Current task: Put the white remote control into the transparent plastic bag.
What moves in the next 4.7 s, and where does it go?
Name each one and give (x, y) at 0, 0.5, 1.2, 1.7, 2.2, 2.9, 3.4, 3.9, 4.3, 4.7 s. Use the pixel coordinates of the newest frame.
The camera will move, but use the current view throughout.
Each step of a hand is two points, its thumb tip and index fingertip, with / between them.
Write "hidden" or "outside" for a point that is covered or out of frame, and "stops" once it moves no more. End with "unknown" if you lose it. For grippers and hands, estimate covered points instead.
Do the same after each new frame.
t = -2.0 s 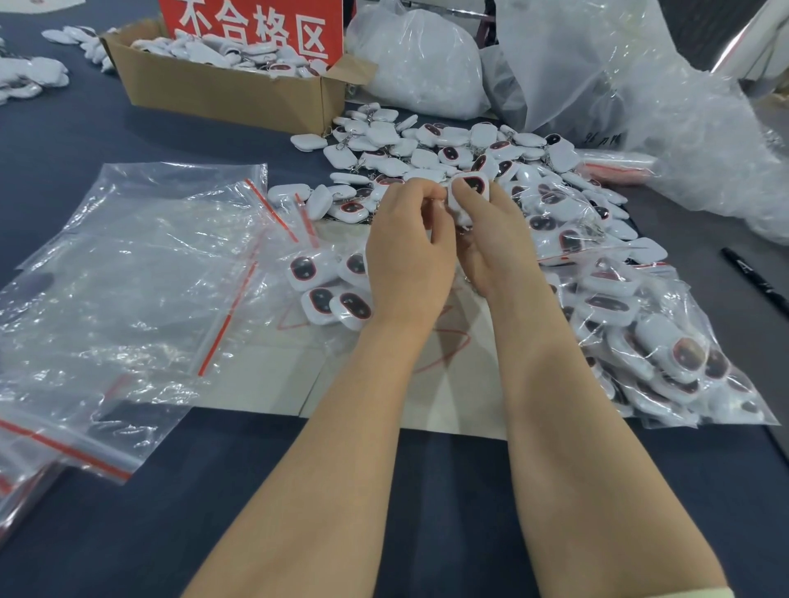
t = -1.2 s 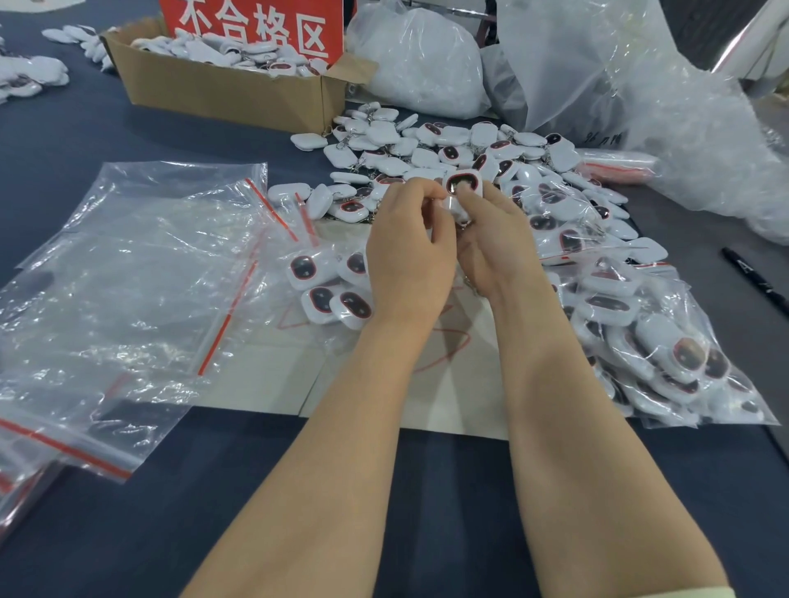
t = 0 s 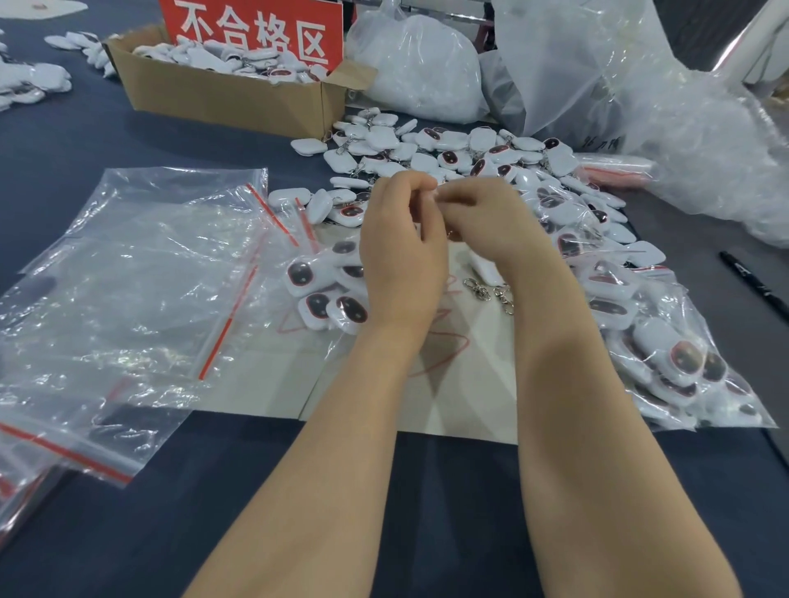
white remote control with dark oval face: (487, 268) (478, 262) (466, 200) (459, 199) (461, 199) (450, 207) (379, 133) (316, 68) stops
clear zip bag filled with remotes: (341, 279) (343, 279) (342, 278) (342, 278) (342, 278) (340, 278) (329, 278) (319, 278) (321, 279) (322, 284)
right hand: (441, 211)/(419, 214) (466, 217)/(458, 217) (446, 193)/(447, 196) (456, 190)/(440, 187) (448, 189)/(439, 191) (457, 194)/(438, 207) unknown

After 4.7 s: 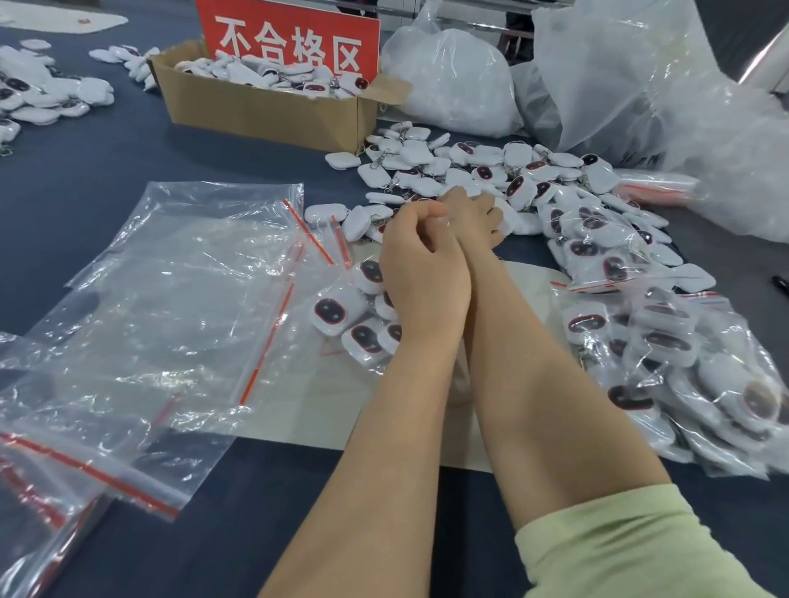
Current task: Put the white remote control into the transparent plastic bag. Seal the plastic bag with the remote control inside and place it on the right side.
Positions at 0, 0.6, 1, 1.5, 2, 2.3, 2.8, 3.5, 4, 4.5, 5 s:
white remote control with dark oval face: hidden (522, 230) (510, 233) (505, 231) (507, 215) (499, 223) hidden hidden hidden hidden hidden
clear zip bag filled with remotes: (364, 306) (386, 299) (386, 299) (386, 300) (386, 300) (386, 293) (393, 290) (481, 224) (470, 227) (472, 234) (469, 238)
left hand: (427, 220)/(447, 206) (484, 256)/(495, 252) (475, 251)/(493, 250) (478, 252)/(492, 251) (487, 263)/(489, 255) (466, 222)/(469, 203) (462, 199)/(474, 181) (463, 189)/(478, 211) (421, 163)/(448, 165) (415, 152)/(431, 167) (421, 161)/(435, 169)
right hand: (444, 213)/(444, 205) (509, 221)/(505, 226) (486, 229)/(496, 228) (502, 221)/(492, 221) (499, 225)/(497, 204) (477, 215)/(480, 215) (495, 180)/(492, 219) (521, 132)/(479, 168) (476, 228)/(485, 232) (489, 111)/(476, 154) (451, 164)/(459, 171)

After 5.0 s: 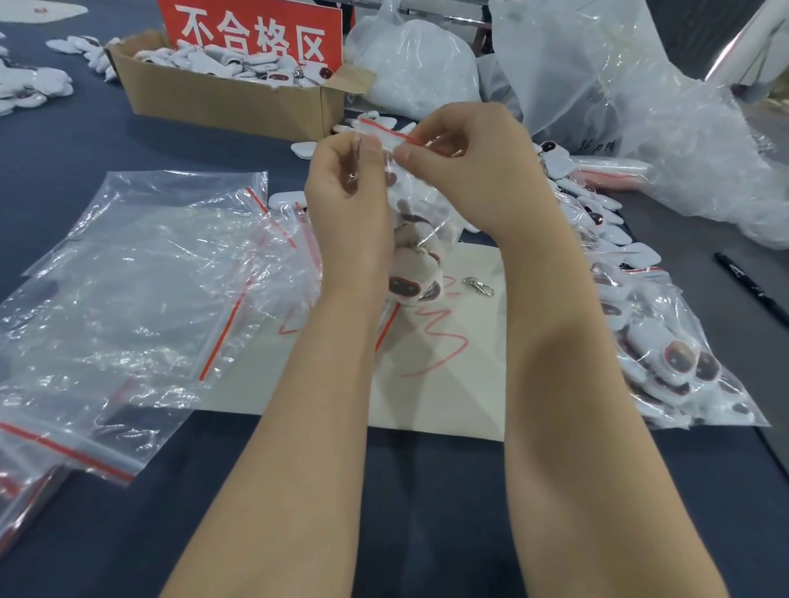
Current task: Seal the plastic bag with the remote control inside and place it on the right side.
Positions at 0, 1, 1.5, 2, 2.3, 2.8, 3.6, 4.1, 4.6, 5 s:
clear zip bag filled with remotes: (417, 216) (416, 223) (417, 221) (418, 222) (415, 224) (411, 221) (407, 216) (401, 213) (453, 200) (607, 222)
left hand: (367, 142)/(379, 149) (377, 150)/(388, 165) (379, 137)/(393, 160) (411, 150)/(411, 175) (386, 157)/(387, 177) (394, 164)/(400, 162) (363, 173)/(365, 189) (325, 178)/(352, 185) (338, 192)/(353, 181) (336, 203)/(346, 190)
right hand: (395, 144)/(404, 152) (393, 156)/(396, 172) (395, 153)/(399, 165) (410, 154)/(421, 167) (425, 168)/(432, 178) (401, 170)/(396, 173) (434, 162)/(440, 173) (471, 145)/(422, 172) (468, 164)/(457, 199) (488, 192)/(484, 189)

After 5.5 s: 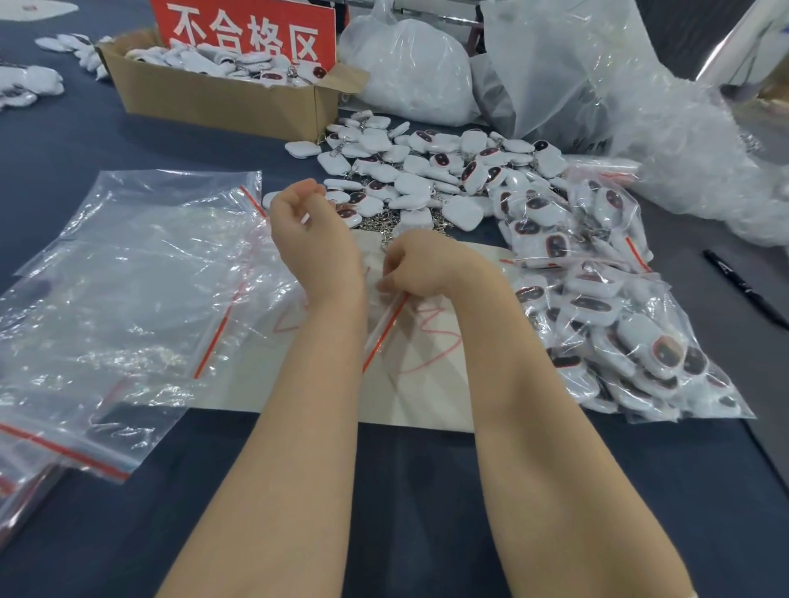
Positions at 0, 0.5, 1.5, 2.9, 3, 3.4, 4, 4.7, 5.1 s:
empty clear zip bag with red strip: (328, 290) (312, 248) (332, 248) stops
white remote control with dark oval face: (462, 212) (462, 212) (462, 212) (462, 212) (462, 212) (462, 212) (464, 209) (450, 199) (452, 201)
left hand: (312, 207)/(319, 185) (340, 204)/(352, 185) (385, 220)/(392, 234) (383, 222)/(382, 230) (385, 230)/(380, 242) (401, 241)/(382, 232) (390, 244)/(388, 254) (388, 244)/(385, 242) (401, 252)/(391, 247)
right hand: (376, 289)/(385, 284) (380, 246)/(379, 238) (392, 222)/(387, 242) (397, 238)/(401, 257) (420, 226)/(406, 238) (433, 234)/(447, 217) (427, 225)/(457, 218) (444, 204)/(459, 198) (456, 190)/(454, 191)

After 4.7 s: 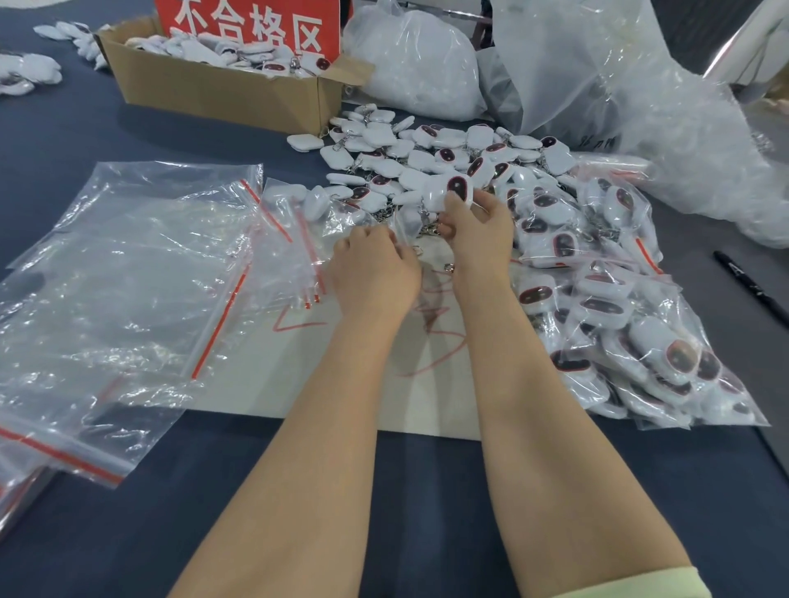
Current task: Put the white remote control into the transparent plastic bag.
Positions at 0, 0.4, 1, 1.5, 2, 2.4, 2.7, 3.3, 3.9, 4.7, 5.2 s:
white remote control with dark oval face: (457, 195) (459, 197) (490, 195) (447, 206) (451, 205) (449, 206) (448, 205) (447, 204) (453, 204) (443, 210) (439, 211)
left hand: (392, 241)/(389, 239) (405, 249)/(395, 243) (391, 248)/(388, 219) (393, 243)/(402, 234) (410, 247)/(400, 230) (408, 250)/(400, 228) stops
right hand: (449, 200)/(465, 194) (463, 186)/(460, 187) (483, 190)/(504, 177) (436, 202)/(436, 199) (440, 196)/(436, 201) (438, 197)/(434, 200) (433, 196)/(434, 198) (445, 190)/(434, 192) (446, 189)/(439, 194) (447, 196)/(433, 198) (432, 198)/(424, 199)

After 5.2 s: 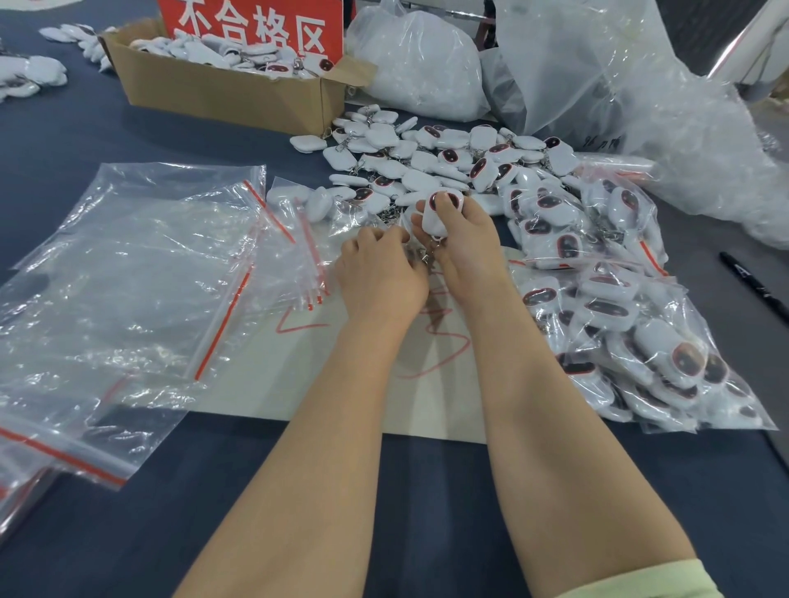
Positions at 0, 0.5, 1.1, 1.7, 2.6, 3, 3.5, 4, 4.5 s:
white remote control with dark oval face: (443, 212) (438, 211) (438, 212) (440, 214) (444, 214) (440, 214) (437, 215) (445, 207) (453, 193)
right hand: (436, 199)/(428, 200) (425, 203)/(424, 201) (437, 205)/(425, 202) (429, 205)/(430, 205) (446, 211)/(438, 199) (429, 208)/(432, 199) (432, 211)/(428, 194) (434, 209)/(432, 193) (435, 205)/(441, 184)

